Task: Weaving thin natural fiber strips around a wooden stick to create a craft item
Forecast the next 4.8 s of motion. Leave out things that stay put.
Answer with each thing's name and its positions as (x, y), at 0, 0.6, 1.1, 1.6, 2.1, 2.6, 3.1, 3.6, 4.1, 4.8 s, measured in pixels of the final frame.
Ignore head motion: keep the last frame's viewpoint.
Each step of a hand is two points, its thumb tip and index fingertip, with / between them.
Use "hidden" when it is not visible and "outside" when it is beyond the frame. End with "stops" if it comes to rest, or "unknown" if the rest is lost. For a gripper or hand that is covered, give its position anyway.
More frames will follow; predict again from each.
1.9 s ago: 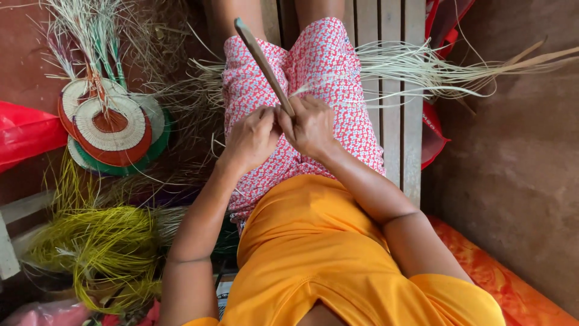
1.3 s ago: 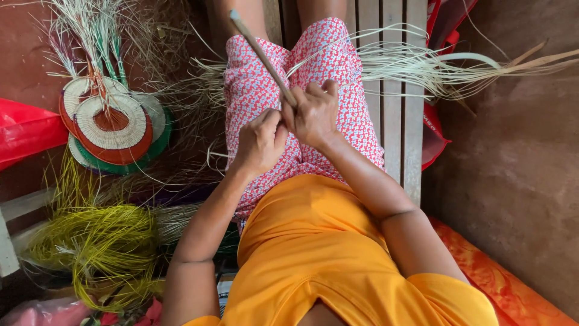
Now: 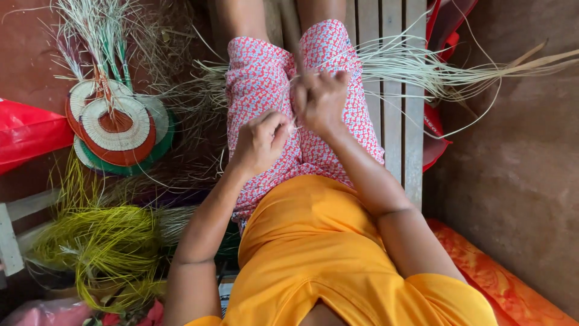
wooden stick tool: (294, 50) (441, 28) (276, 53) (284, 44) (425, 18) (252, 93) (354, 16) (296, 48) (265, 76) (354, 74)
small bunch of pale fiber strips: (297, 79) (305, 68) (312, 68) stops
single pale fiber strip: hidden (314, 100) (284, 131) (292, 131) (317, 147) (271, 147) (303, 142) (294, 156) (278, 136) (300, 123)
left hand: (285, 128)/(285, 130) (226, 128)/(216, 116) (284, 136)/(282, 127) (283, 152)/(272, 163) (251, 218)/(230, 220) (280, 158)/(273, 162) (266, 206)/(242, 219) (244, 157)/(241, 145) (285, 147)/(282, 143) (291, 132)/(294, 130)
right hand: (299, 80)/(305, 86) (423, 40)/(421, 40) (282, 95)/(291, 105) (292, 83)/(299, 91) (414, 22)/(412, 24) (267, 129)/(275, 136) (345, 40)/(347, 38) (314, 85)/(318, 88) (281, 110)/(291, 115) (315, 121)/(312, 134)

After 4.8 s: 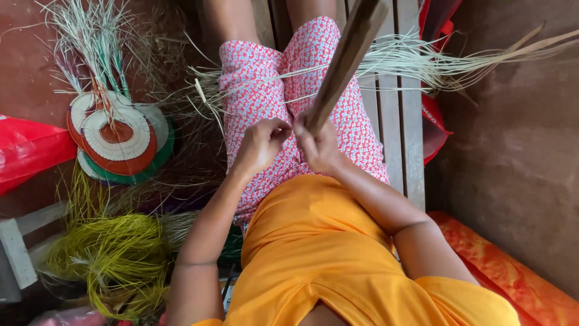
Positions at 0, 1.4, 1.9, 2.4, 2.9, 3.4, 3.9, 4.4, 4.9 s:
wooden stick tool: (339, 72) (343, 41) (299, 47) (397, 20) (262, 55) (364, 24) (251, 68) (374, 17) (399, 14)
single pale fiber strip: (291, 125) (292, 134) (292, 144) (289, 138) (276, 143) (250, 152) (284, 134) (323, 127) (305, 154)
left hand: (284, 135)/(287, 132) (260, 164)/(257, 169) (279, 169)/(276, 178) (233, 184)/(235, 190) (266, 161)/(267, 168) (145, 225)/(147, 218) (289, 138)/(290, 140) (286, 179)/(287, 182) (266, 175)/(269, 178)
right hand: (304, 122)/(303, 135) (343, 75)/(341, 67) (301, 85)/(306, 80) (373, 43)/(375, 44) (276, 96)/(282, 96) (357, 44)/(356, 49) (282, 110)/(289, 113) (369, 39)/(369, 31) (389, 25)/(387, 34)

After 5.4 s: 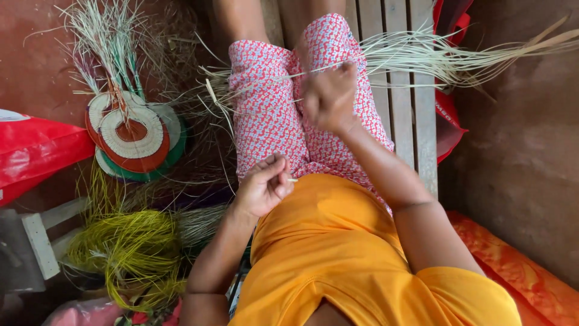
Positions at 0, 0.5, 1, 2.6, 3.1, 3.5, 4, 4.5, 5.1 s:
wooden stick tool: (303, 50) (461, 8) (429, 35) (307, 53) (442, 39) (503, 39) (322, 50) (314, 38) (273, 64)
small bunch of pale fiber strips: (309, 72) (309, 72) (309, 72) (309, 72) (309, 72) (309, 72) (309, 72) (280, 31) (297, 59)
single pale fiber strip: (293, 180) (308, 111) (315, 118) (310, 139) (237, 136) hidden hidden hidden hidden
left hand: (280, 161)/(283, 166) (261, 171)/(264, 175) (288, 143)/(286, 148) (302, 150)/(299, 161) (131, 195)/(143, 194) unknown
right hand: (311, 89)/(310, 83) (438, 14)/(429, 16) (374, 59)/(376, 69) (314, 93)/(317, 98) (421, 60)/(418, 66) (469, 63)/(460, 68) (325, 88)/(318, 83) (330, 79)/(332, 79) (276, 104)/(285, 116)

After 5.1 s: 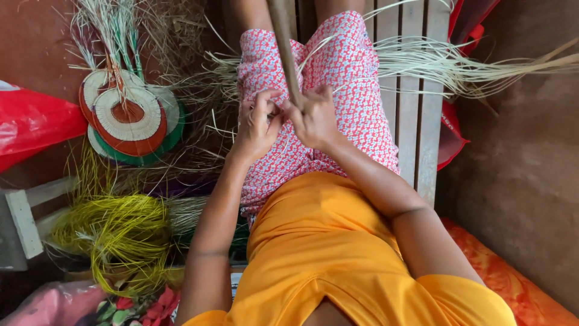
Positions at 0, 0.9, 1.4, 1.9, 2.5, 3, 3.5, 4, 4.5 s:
wooden stick tool: (288, 59) (298, 42) (408, 36) (237, 75) (427, 27) (275, 60) (413, 28) (402, 45) (267, 58)
small bunch of pale fiber strips: (309, 56) (319, 49) (321, 84) (321, 67) (323, 102) (326, 80) (328, 96) (330, 78) (330, 78)
single pale fiber strip: hidden hidden hidden hidden hidden hidden hidden (333, 110) (285, 130)
left hand: (283, 115)/(279, 95) (289, 131)/(284, 139) (263, 145)/(258, 150) (282, 135)/(279, 140) (253, 156)/(245, 168) (284, 136)/(275, 143) (268, 150)/(259, 159) (260, 120)/(250, 90) (288, 145)/(286, 135)
right hand: (288, 100)/(295, 114) (309, 75)/(307, 71) (399, 50)/(397, 60) (276, 120)/(284, 124) (407, 41)/(408, 47) (291, 114)/(291, 121) (401, 46)/(400, 47) (392, 60)/(393, 46) (286, 106)/(295, 110)

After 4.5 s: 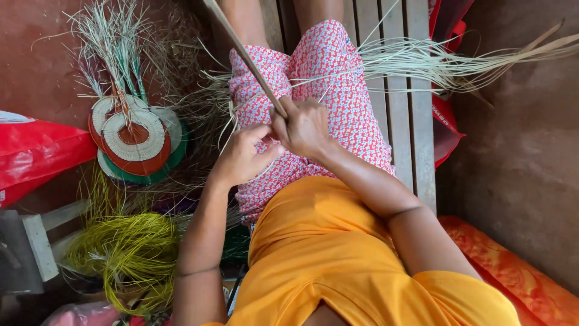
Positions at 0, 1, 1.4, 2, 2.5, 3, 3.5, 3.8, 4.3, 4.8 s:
wooden stick tool: (253, 68) (346, 32) (279, 53) (242, 62) outside (217, 76) (238, 66) (233, 70) (229, 76) outside
single pale fiber strip: (276, 136) (298, 139) (279, 152) (274, 135) (265, 120) (247, 130) (255, 136) (258, 136) (258, 137) (287, 127)
left hand: (279, 149)/(277, 140) (263, 189)/(249, 197) (268, 169)/(259, 177) (278, 145)/(272, 155) (207, 193)/(208, 199) (245, 135)/(243, 124) (267, 142)/(262, 131) (266, 141)/(264, 143) (266, 140)/(268, 146) (240, 181)/(245, 181)
right hand: (275, 112)/(284, 116) (344, 55)/(346, 55) (305, 113)/(300, 121) (264, 101)/(276, 107) (335, 12)/(338, 21) (247, 115)/(254, 114) (259, 114)/(268, 116) (259, 114)/(267, 117) (257, 110)/(265, 114) (354, 18)/(361, 25)

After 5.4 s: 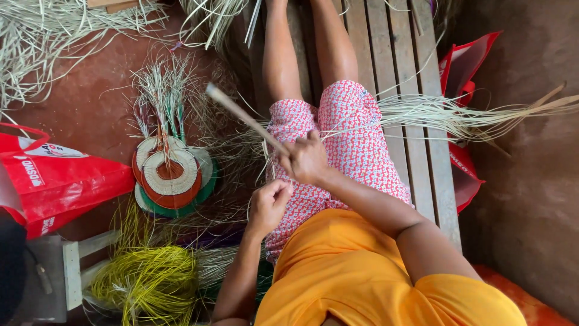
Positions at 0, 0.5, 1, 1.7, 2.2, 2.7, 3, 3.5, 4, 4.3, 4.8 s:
wooden stick tool: (255, 127) (355, 54) (259, 128) (272, 110) (378, 56) (465, 39) (452, 48) (356, 87) (319, 115) (326, 111) (365, 105)
small bunch of pale fiber strips: (333, 132) (333, 132) (333, 132) (333, 132) (333, 132) (333, 132) (333, 132) (317, 134) (328, 132) (333, 129) (322, 137)
single pale fiber strip: (289, 179) (282, 185) (289, 179) (300, 177) (334, 164) (235, 234) (135, 180) hidden hidden hidden hidden
left hand: (289, 190)/(288, 197) (232, 245)/(236, 243) (294, 179)/(296, 181) (299, 186)/(300, 193) (282, 238)/(285, 240) (201, 269)/(206, 268) (105, 229)/(70, 236) (274, 159)/(273, 155) (295, 157)/(293, 157) (297, 158)/(294, 157) (290, 160)/(290, 162)
right hand: (282, 152)/(290, 153) (353, 80)/(357, 86) (287, 157)/(292, 154) (298, 142)/(304, 144) (380, 77)/(380, 83) (455, 44)/(454, 54) (439, 57)/(431, 71) (336, 126)/(334, 148) (303, 152)/(304, 163) (308, 147)/(306, 156) (340, 130)/(331, 144)

